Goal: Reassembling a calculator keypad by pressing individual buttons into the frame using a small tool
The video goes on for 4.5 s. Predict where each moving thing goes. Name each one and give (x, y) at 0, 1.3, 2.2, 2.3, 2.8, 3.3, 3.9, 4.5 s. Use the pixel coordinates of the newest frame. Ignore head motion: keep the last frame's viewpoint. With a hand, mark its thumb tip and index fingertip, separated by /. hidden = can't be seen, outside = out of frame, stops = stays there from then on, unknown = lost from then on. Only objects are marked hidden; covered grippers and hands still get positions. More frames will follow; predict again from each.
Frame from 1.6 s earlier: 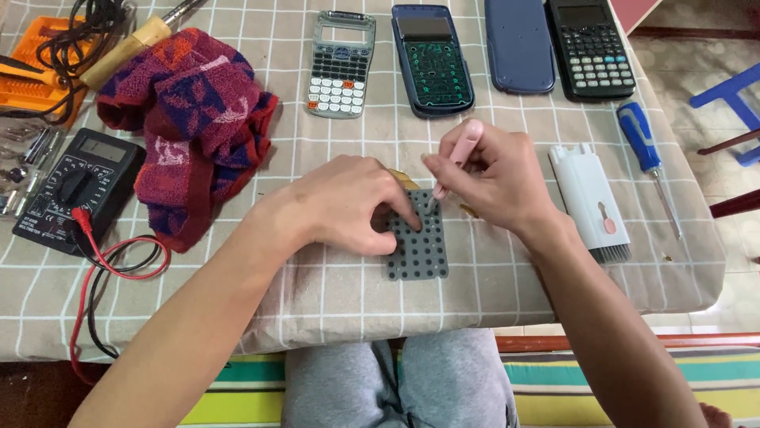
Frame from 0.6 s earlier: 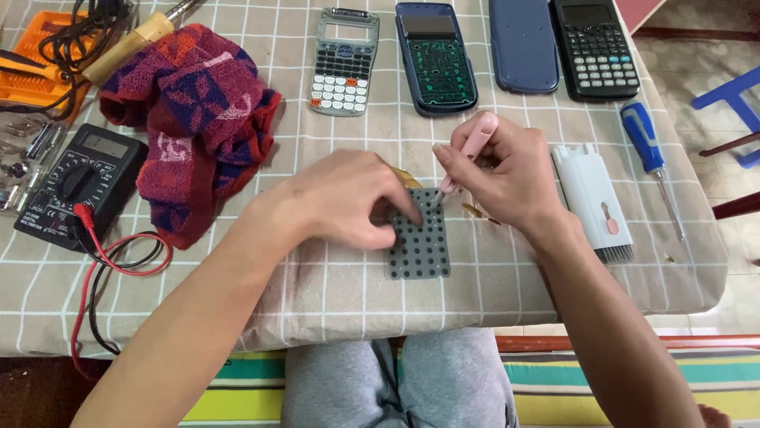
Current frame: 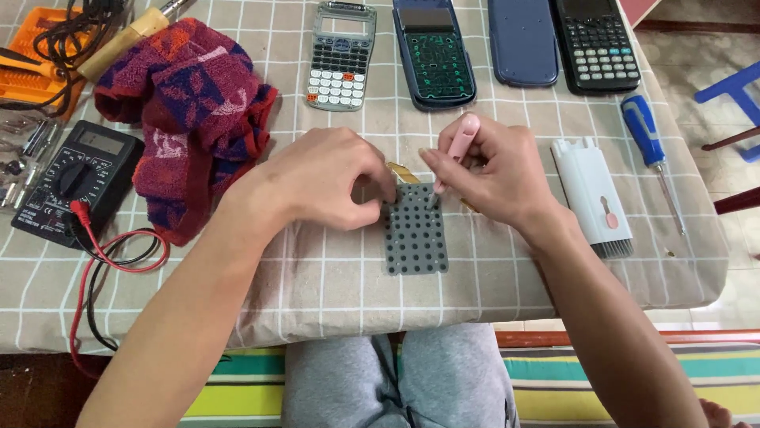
left hand: (376, 209)/(394, 206) (375, 210)/(394, 208) (376, 211)/(391, 211) (377, 213)/(391, 212) (374, 211)/(394, 211) (374, 214)/(396, 213) (378, 208)/(378, 211) (381, 206)/(385, 210)
right hand: (426, 151)/(440, 163) (425, 153)/(439, 161) (437, 140)/(452, 151) (438, 139)/(452, 153) (432, 147)/(445, 154) (430, 146)/(441, 150) (425, 151)/(440, 158) (424, 150)/(440, 155)

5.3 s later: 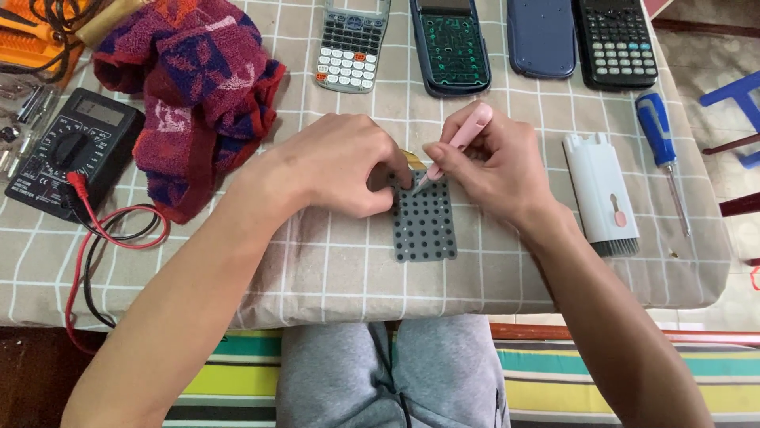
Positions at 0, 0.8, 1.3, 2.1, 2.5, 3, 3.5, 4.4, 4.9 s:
pink pen-shaped cleaning tool: (456, 144) (459, 145) (458, 146) (459, 145) (461, 145) (459, 159) stops
left hand: (388, 194)/(385, 198) (386, 194)/(375, 197) (388, 193)/(379, 199) (387, 196)/(386, 201) (388, 196)/(386, 202) (388, 197)/(378, 203) (387, 195)/(377, 201) (377, 180)/(395, 191) (372, 180)/(394, 190)
right hand: (432, 145)/(447, 148) (431, 142)/(447, 148) (430, 146)/(447, 151) (435, 141)/(449, 149) (435, 140)/(449, 150) (441, 142)/(447, 159) (448, 150)/(449, 165) (442, 146)/(441, 160) (441, 145)/(443, 164)

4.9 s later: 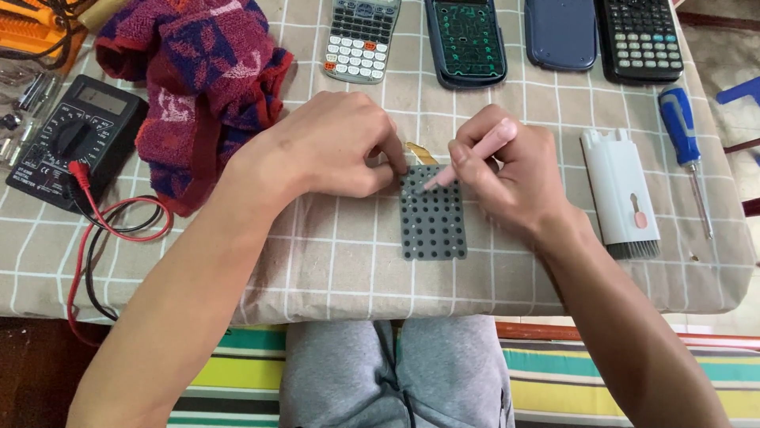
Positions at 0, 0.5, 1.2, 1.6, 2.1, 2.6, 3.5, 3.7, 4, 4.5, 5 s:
pink pen-shaped cleaning tool: (471, 156) (470, 155) (467, 158) (467, 163) (464, 162) (461, 167) stops
right hand: (455, 139)/(457, 159) (454, 140)/(455, 160) (447, 148)/(447, 172) (448, 149)/(451, 167) (440, 144)/(440, 178) (443, 152)/(445, 172) (436, 156)/(436, 183) (447, 150)/(446, 169) (437, 157)/(441, 170) stops

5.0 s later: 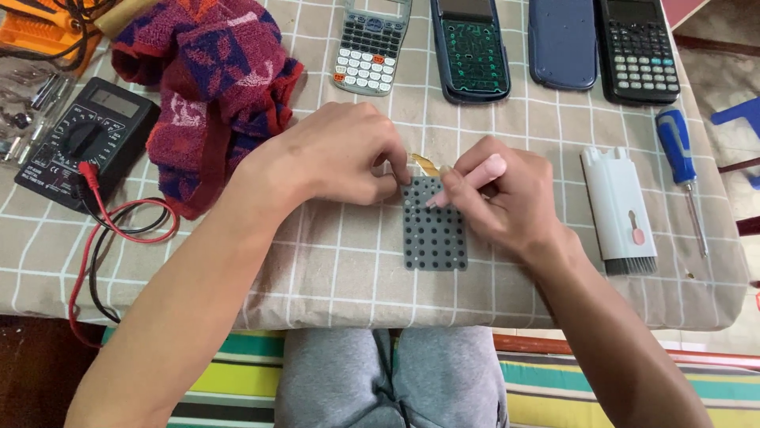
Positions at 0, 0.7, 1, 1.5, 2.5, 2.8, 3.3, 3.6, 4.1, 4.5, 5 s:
right hand: (446, 164)/(450, 182) (445, 165)/(451, 178) (434, 166)/(440, 177) (434, 166)/(443, 177) (430, 169)/(439, 177) (439, 166)/(442, 185) (438, 166)/(444, 179) (444, 160)/(448, 176) (440, 171)/(446, 175) (444, 166)/(446, 181) (437, 174)/(439, 189)

